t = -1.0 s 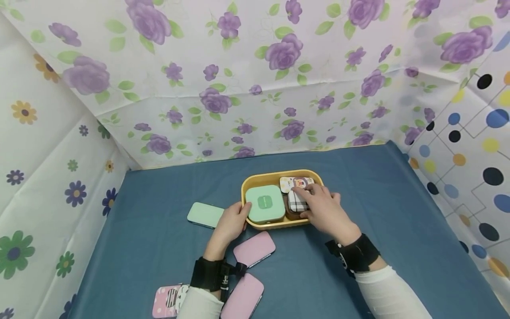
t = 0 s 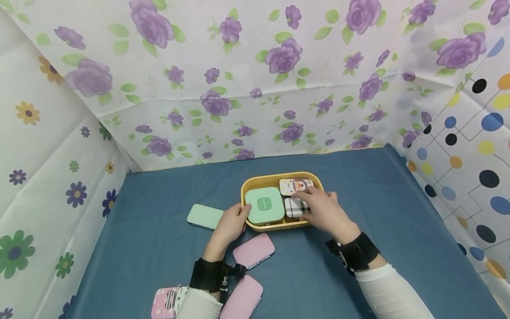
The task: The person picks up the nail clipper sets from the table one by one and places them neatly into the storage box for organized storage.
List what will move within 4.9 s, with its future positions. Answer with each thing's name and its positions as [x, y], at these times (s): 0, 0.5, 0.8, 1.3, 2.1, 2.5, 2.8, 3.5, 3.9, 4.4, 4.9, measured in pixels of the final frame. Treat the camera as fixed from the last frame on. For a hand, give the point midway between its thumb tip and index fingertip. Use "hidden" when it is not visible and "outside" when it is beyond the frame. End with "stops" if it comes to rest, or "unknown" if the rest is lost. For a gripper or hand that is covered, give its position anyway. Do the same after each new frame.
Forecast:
left hand: [247, 210] [247, 210] [247, 210] [247, 210] [247, 210] [247, 210] [247, 210] [240, 207] [224, 204] [208, 218] [207, 217]
right hand: [291, 206] [292, 207] [293, 206] [307, 193] [319, 206] stops

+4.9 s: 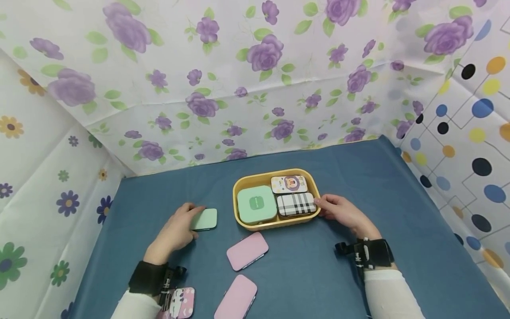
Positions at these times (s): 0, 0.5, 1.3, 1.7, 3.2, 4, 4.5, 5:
mint green rectangular nail clipper case: [200, 220] [200, 216] [248, 189] [273, 184] [293, 181] stops
left hand: [200, 219] [198, 214] [242, 188] [268, 183] [288, 181] [287, 181] [278, 192] [256, 215]

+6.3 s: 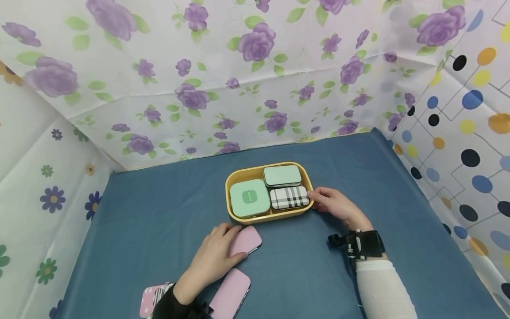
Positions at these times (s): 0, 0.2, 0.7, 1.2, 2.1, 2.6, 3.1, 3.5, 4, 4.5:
plain pink nail clipper case: [243, 243] [244, 242] [244, 243] [244, 244] [244, 245] [253, 240] [264, 224] [270, 210] [271, 204] [270, 202]
left hand: [241, 238] [242, 240] [241, 244] [242, 244] [242, 243] [253, 238] [266, 222] [271, 207] [272, 200] [270, 198]

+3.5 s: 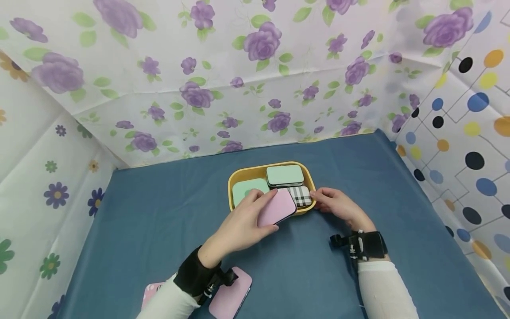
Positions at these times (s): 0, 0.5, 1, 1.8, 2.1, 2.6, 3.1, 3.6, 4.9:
plain pink nail clipper case: [273, 210] [274, 204] [273, 202] [276, 196] [282, 193] [292, 194] stops
left hand: [275, 207] [275, 199] [273, 197] [274, 193] [279, 192] [287, 195] [290, 195] [291, 195] [252, 233]

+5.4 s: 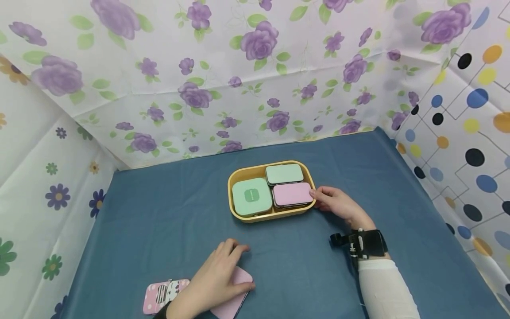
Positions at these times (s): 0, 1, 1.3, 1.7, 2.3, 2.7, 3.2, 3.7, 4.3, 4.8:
plain pink nail clipper case: [235, 297] [238, 290] [238, 291] [240, 285] [239, 283] [239, 283] [242, 264] [237, 242] [236, 221] [241, 199]
left hand: [249, 263] [246, 283] [245, 281] [240, 276] [241, 278] [244, 277] [245, 256] [241, 236] [241, 217] [243, 196]

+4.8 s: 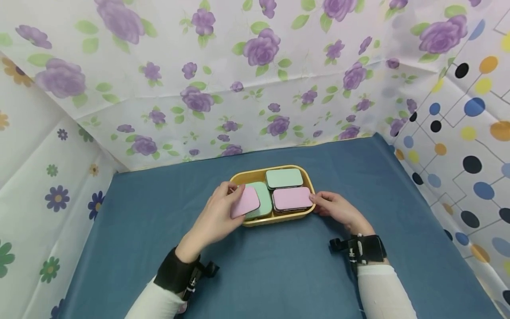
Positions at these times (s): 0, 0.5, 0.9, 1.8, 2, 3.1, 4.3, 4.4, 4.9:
plain pink nail clipper case: [241, 203] [251, 188] [251, 186] stops
left hand: [244, 200] [252, 186] [252, 183] [254, 182] [254, 182] [249, 182] [205, 207] [201, 217] [184, 268]

